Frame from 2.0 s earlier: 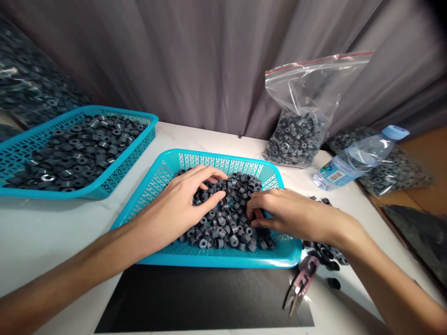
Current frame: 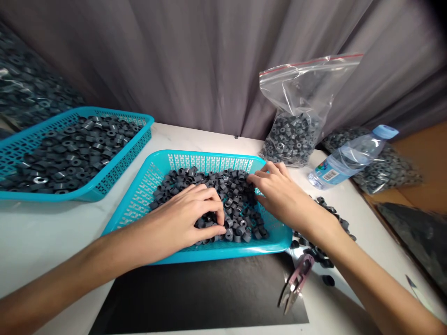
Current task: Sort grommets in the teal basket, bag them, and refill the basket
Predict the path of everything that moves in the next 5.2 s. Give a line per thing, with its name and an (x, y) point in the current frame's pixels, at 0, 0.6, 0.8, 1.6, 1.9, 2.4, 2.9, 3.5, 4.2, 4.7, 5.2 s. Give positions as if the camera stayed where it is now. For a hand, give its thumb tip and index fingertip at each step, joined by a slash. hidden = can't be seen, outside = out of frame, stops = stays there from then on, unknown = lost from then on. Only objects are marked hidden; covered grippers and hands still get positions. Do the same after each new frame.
left hand: (228, 231)/(219, 230) (229, 210)/(224, 212) (231, 202)/(227, 205) (231, 203)/(236, 200) (233, 211)/(236, 199) (228, 199)/(237, 201) (230, 206)/(236, 205) (223, 195)/(227, 196) (213, 191)/(224, 181) (233, 204)/(230, 200) (221, 187)/(218, 190)
right hand: (260, 189)/(252, 191) (260, 190)/(257, 191) (265, 221)/(261, 219) (260, 189)/(257, 195) (258, 178)/(255, 186) (256, 186)/(249, 188) (259, 183)/(252, 188) (259, 183)/(245, 186) (252, 186)/(244, 186) (230, 206)/(232, 197) (244, 187)/(245, 186)

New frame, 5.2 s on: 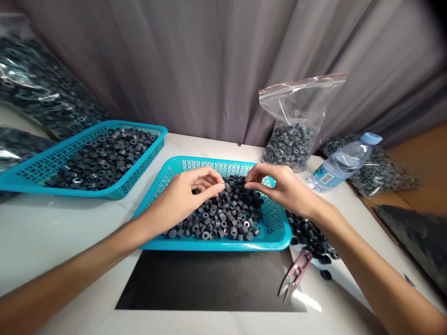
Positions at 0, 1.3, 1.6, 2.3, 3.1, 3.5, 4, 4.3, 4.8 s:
left hand: (226, 185)/(223, 188) (243, 196)/(239, 190) (249, 183)/(244, 186) (243, 204)/(247, 201) (233, 203)/(242, 203) (238, 206)/(241, 206) (235, 209)/(251, 212) (234, 205)/(239, 204) (232, 205)/(236, 204)
right hand: (246, 186)/(247, 186) (255, 196)/(256, 199) (256, 192)/(256, 194) (261, 186)/(261, 190) (255, 213)/(255, 213) (259, 190)/(258, 187) (254, 175)/(257, 174) (254, 175)/(254, 173) (247, 196)/(243, 193)

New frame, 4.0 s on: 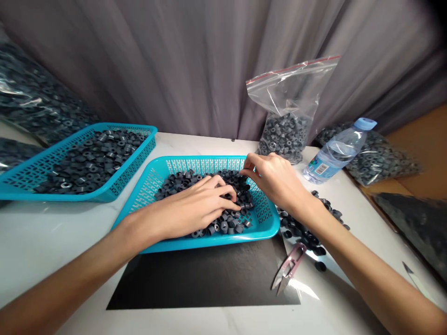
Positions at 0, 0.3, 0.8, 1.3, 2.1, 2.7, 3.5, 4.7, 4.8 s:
left hand: (225, 207)/(242, 209) (223, 203)/(230, 201) (221, 203)/(226, 202) (228, 206)/(227, 201) (231, 185)/(233, 182) (223, 177)/(233, 164) (232, 179)/(228, 181) (222, 192)/(220, 194) (222, 199)/(218, 201)
right hand: (244, 171)/(248, 169) (243, 171)/(244, 169) (238, 193)/(234, 190) (242, 192)/(242, 195) (241, 203)/(238, 202) (243, 185)/(237, 188) (233, 171)/(234, 177) (245, 180)/(239, 178) (238, 189)/(235, 188)

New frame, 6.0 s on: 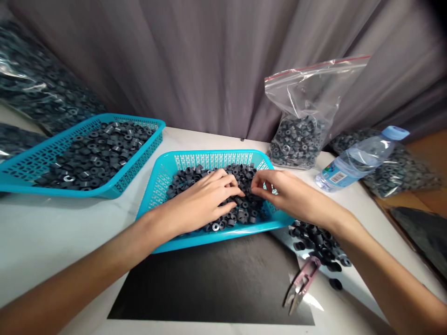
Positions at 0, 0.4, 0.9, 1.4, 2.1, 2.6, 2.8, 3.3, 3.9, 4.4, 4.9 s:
teal perforated plastic basket: (214, 198) (214, 198) (214, 198) (220, 204) (217, 190) (213, 192) (214, 192) (217, 187) (213, 209) stops
left hand: (237, 206)/(243, 198) (237, 206)/(245, 204) (237, 207)/(247, 202) (247, 228)/(239, 204) (245, 218)/(239, 201) (237, 213)/(239, 211) (239, 210)/(238, 212) (241, 201)/(241, 205) (233, 193)/(241, 193) (206, 219)/(203, 217) (206, 237)/(215, 228)
right hand: (254, 190)/(254, 193) (258, 206)/(252, 203) (261, 190)/(258, 193) (268, 230)/(259, 221) (266, 220)/(259, 216) (251, 214)/(252, 215) (253, 207)/(248, 207) (249, 208)/(245, 205) (257, 203)/(251, 193) (235, 241)/(229, 239) (233, 225)/(236, 225)

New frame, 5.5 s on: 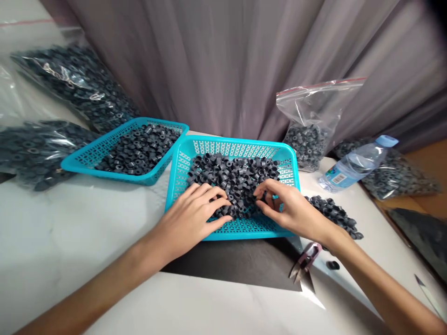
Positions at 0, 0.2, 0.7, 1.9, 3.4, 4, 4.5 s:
left hand: (231, 216)/(230, 207) (229, 214)/(226, 210) (221, 206)/(223, 208) (229, 209)/(233, 209) (218, 214)/(223, 212) (218, 211)/(219, 212) (217, 204)/(220, 207)
right hand: (260, 202)/(256, 200) (259, 205)/(247, 198) (239, 205)/(236, 201) (234, 212)/(237, 213) (236, 218)/(236, 219) (252, 208)/(245, 204) (239, 213)/(234, 208)

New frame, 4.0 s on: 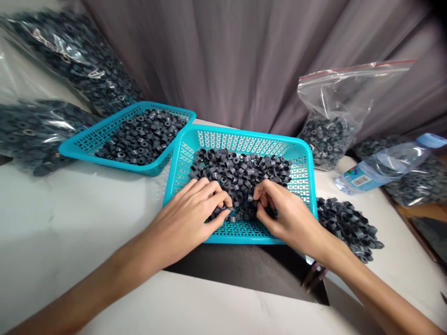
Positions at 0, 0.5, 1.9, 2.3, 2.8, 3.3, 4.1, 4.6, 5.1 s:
teal perforated plastic basket: (242, 184) (241, 185) (240, 184) (241, 185) (243, 196) (243, 196) (243, 188) (244, 186) (248, 185)
left hand: (227, 208)/(227, 209) (226, 201)/(229, 204) (222, 205)/(222, 203) (227, 201)/(227, 205) (239, 206)/(241, 207) (237, 209)/(240, 206) (223, 204)/(228, 202) (221, 195)/(235, 191) (209, 197)/(214, 197)
right hand: (263, 207)/(256, 203) (249, 212)/(244, 206) (249, 207)/(249, 210) (250, 204)/(249, 206) (248, 217)/(239, 200) (249, 217)/(241, 208) (245, 218)/(233, 206) (246, 212)/(247, 216) (258, 205)/(255, 202)

